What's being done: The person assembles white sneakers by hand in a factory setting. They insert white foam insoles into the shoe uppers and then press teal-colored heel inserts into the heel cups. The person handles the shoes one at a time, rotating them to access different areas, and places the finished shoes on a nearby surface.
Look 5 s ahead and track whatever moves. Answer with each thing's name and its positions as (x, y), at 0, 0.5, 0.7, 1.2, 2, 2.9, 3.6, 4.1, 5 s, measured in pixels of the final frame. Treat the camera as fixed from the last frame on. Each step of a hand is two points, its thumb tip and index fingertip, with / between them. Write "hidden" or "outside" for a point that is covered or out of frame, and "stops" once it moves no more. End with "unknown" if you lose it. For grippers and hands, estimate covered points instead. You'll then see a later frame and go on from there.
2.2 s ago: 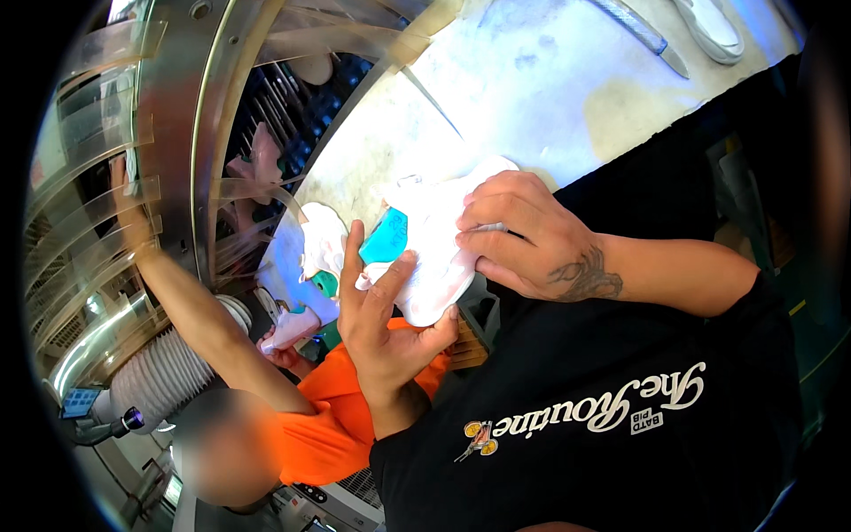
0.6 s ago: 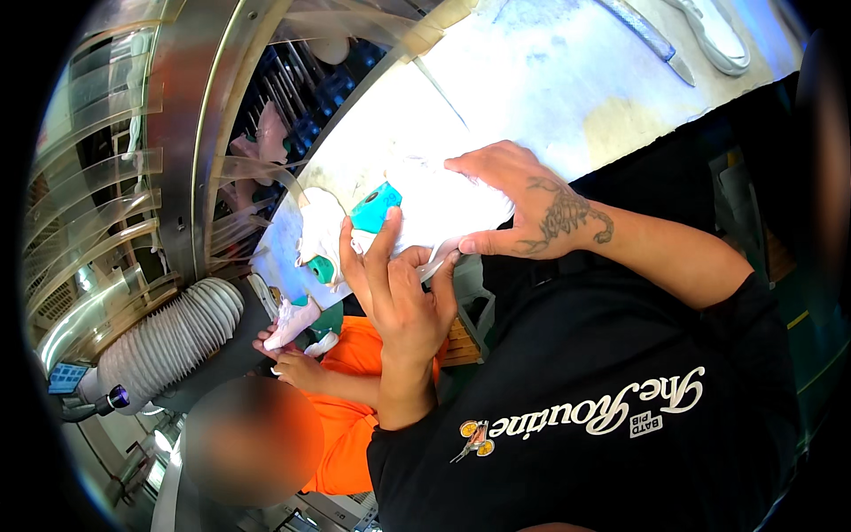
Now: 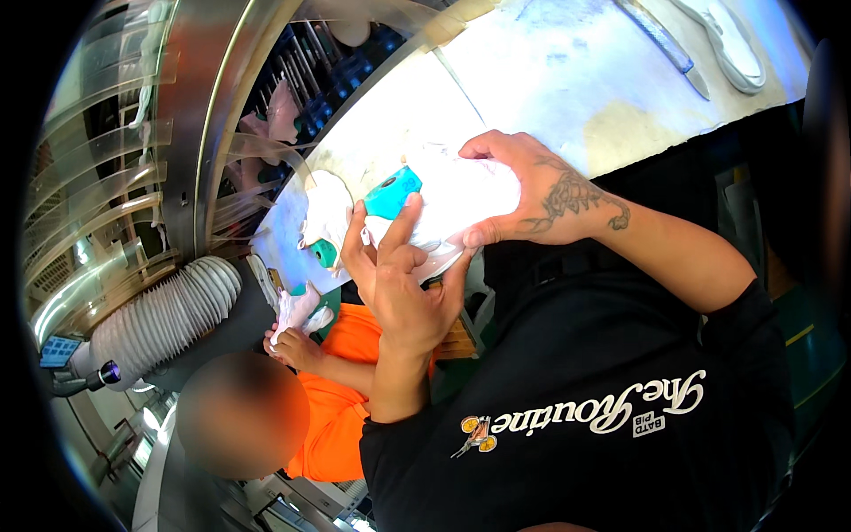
white sneaker on teal last: (445, 199) (443, 204) (441, 216) (447, 227) (454, 238) (453, 231) (453, 230) (458, 231) (485, 224)
left hand: (463, 246)/(419, 245) (464, 246)/(429, 254) (461, 250)/(420, 257) (484, 266)/(396, 224) (493, 269)/(416, 236) (494, 267)/(423, 232) (498, 275)/(423, 237) (501, 276)/(427, 242) (529, 266)/(419, 220)
right hand: (468, 247)/(468, 153) (461, 246)/(467, 153) (456, 266)/(460, 157) (485, 253)/(468, 147) (509, 248)/(511, 236) (510, 244)/(509, 232) (498, 241)/(505, 173) (478, 278)/(478, 156) (495, 296)/(513, 134)

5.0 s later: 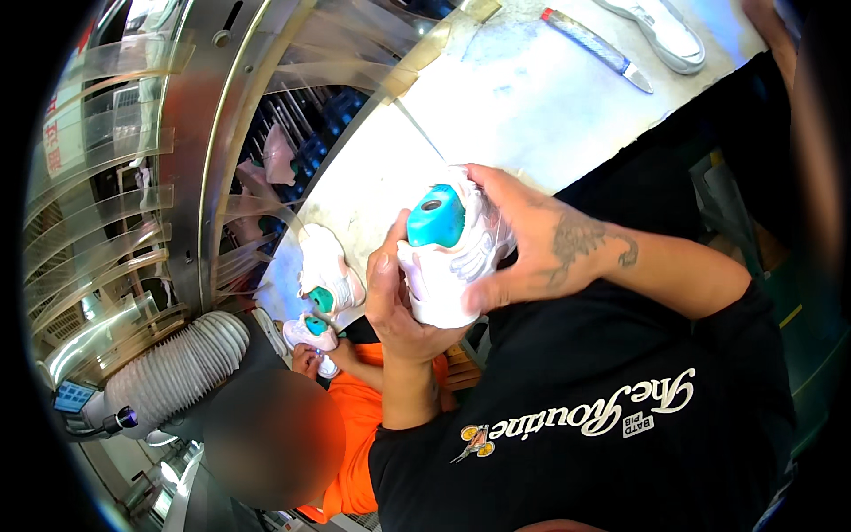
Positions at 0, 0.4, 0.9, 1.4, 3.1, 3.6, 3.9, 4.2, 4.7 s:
white sneaker on teal last: (452, 253) (475, 248) (530, 222) (471, 164) (461, 174) (471, 173) (473, 179) (454, 199) (439, 238)
blue and red scraper tool: (597, 48) (597, 48) (597, 48) (540, 64) (469, 155) (484, 110) (480, 106) (521, 77) (488, 90)
left hand: (500, 285)/(389, 256) (513, 267)/(435, 238) (523, 211)/(484, 152) (483, 206)/(422, 136) (492, 200)/(426, 144) (506, 210)/(466, 153) (503, 206)/(460, 167) (487, 223)/(424, 187) (488, 260)/(408, 225)
right hand: (470, 315)/(471, 169) (477, 297)/(471, 164) (555, 233)/(527, 147) (554, 72)/(559, 56) (470, 197)/(469, 115) (444, 65)/(467, 107) (428, 116)/(474, 134) (510, 100)/(523, 74) (483, 312)/(390, 206)

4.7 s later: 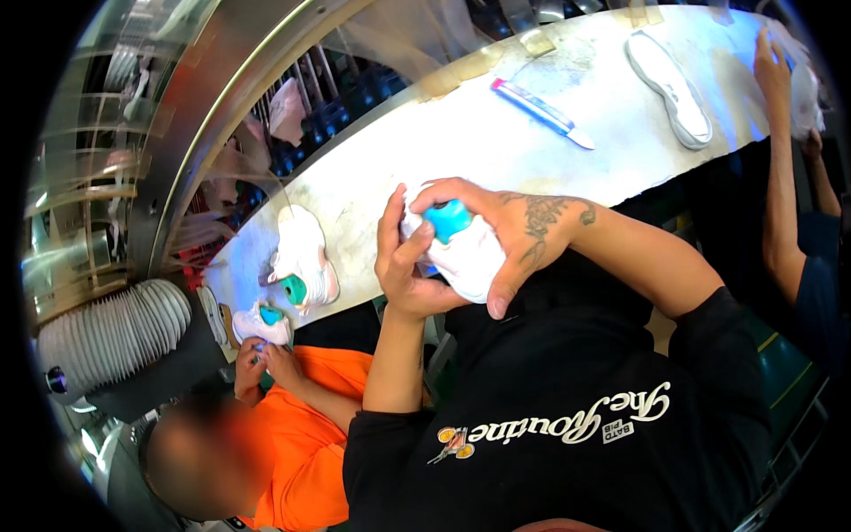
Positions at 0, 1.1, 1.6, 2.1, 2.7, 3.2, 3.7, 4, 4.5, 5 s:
white sneaker on teal last: (459, 242) (513, 207) (502, 225) (499, 242) (415, 269) (415, 260) (406, 243) (362, 215) (380, 179) (436, 187)
left hand: (495, 274)/(432, 222) (530, 237)/(512, 192) (531, 287)/(457, 164) (496, 303)/(466, 174) (433, 319)/(382, 242) (423, 300)/(385, 248) (404, 262)/(383, 228) (341, 265)/(304, 243) (372, 217)/(354, 221) (438, 231)/(417, 227)
right hand: (496, 323)/(413, 199) (511, 250)/(528, 189) (532, 234)/(500, 149) (511, 295)/(473, 178) (436, 297)/(425, 184) (451, 300)/(425, 194) (443, 290)/(423, 196) (535, 166)/(550, 116) (566, 138)/(574, 128) (481, 278)/(482, 195)

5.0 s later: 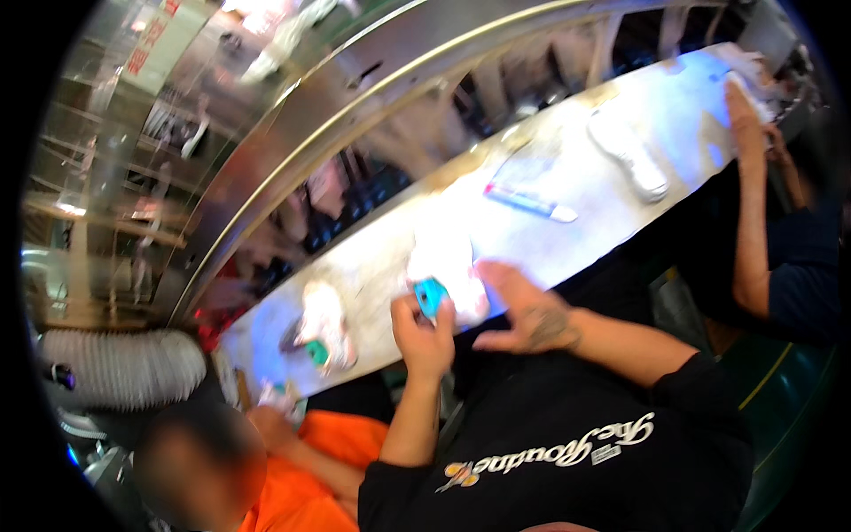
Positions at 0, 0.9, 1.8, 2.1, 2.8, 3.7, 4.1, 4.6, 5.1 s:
white lasted shoe upper: hidden hidden hidden (411, 179) (422, 303) (445, 311) (442, 318) (443, 321) (445, 325)
white shoe sole: hidden hidden hidden hidden (299, 141) (498, 265) (500, 270) (490, 304) (492, 301)
left hand: (446, 303)/(428, 301) (447, 298)/(435, 300) (424, 128)/(398, 116) (440, 217)/(393, 195) (457, 340)/(424, 321) (447, 274)/(448, 256) (457, 274)/(457, 267) (454, 277)/(452, 272) (463, 284)/(463, 275)

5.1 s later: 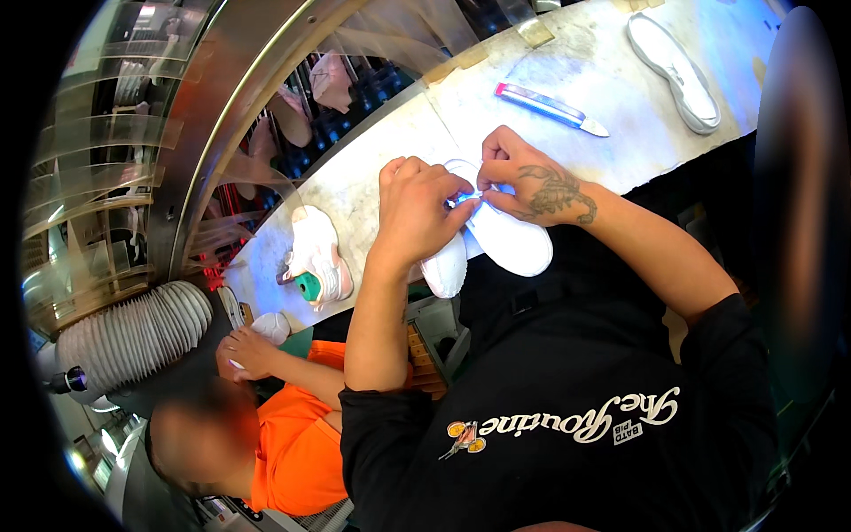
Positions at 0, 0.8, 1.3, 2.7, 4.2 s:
left hand: (467, 204)/(466, 194) (462, 206)/(460, 186) (449, 206)/(455, 197) stops

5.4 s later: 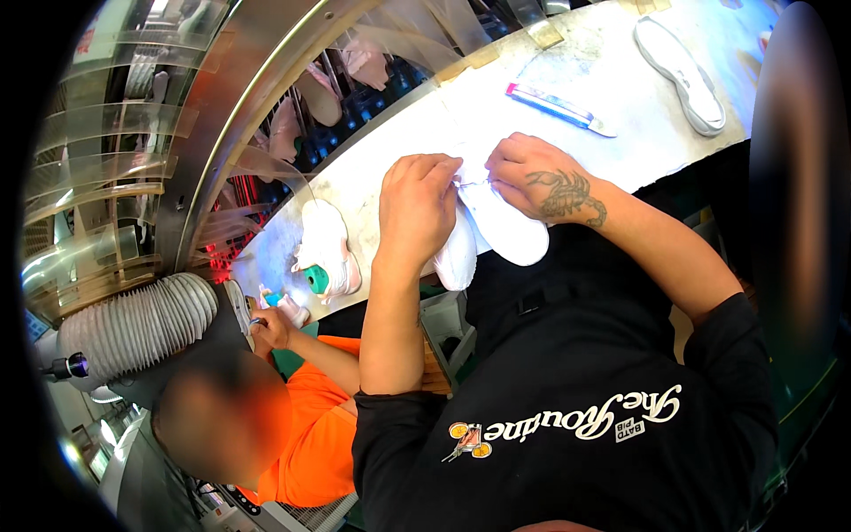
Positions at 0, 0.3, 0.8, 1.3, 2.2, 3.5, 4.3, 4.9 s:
white lasted shoe upper: (455, 242) (455, 238) (455, 242) (455, 246) (457, 248) (484, 227) (534, 257) (533, 252)
white shoe sole: (503, 213) (504, 215) (504, 217) (502, 222) (502, 226) (508, 299) (561, 302) (559, 300)
left hand: (449, 188)/(455, 160) (446, 191)/(450, 170) (461, 186)/(460, 177) (466, 191)/(464, 182) (462, 198)/(460, 193) (480, 280)/(460, 240) (551, 319)/(530, 311) (540, 310)/(519, 306)
right hand: (503, 189)/(496, 179) (513, 195)/(502, 186) (501, 200)/(499, 190) (487, 186)/(488, 178) (489, 191)/(486, 184) (523, 316)/(512, 301) (563, 314)/(569, 299) (553, 308)/(564, 295)

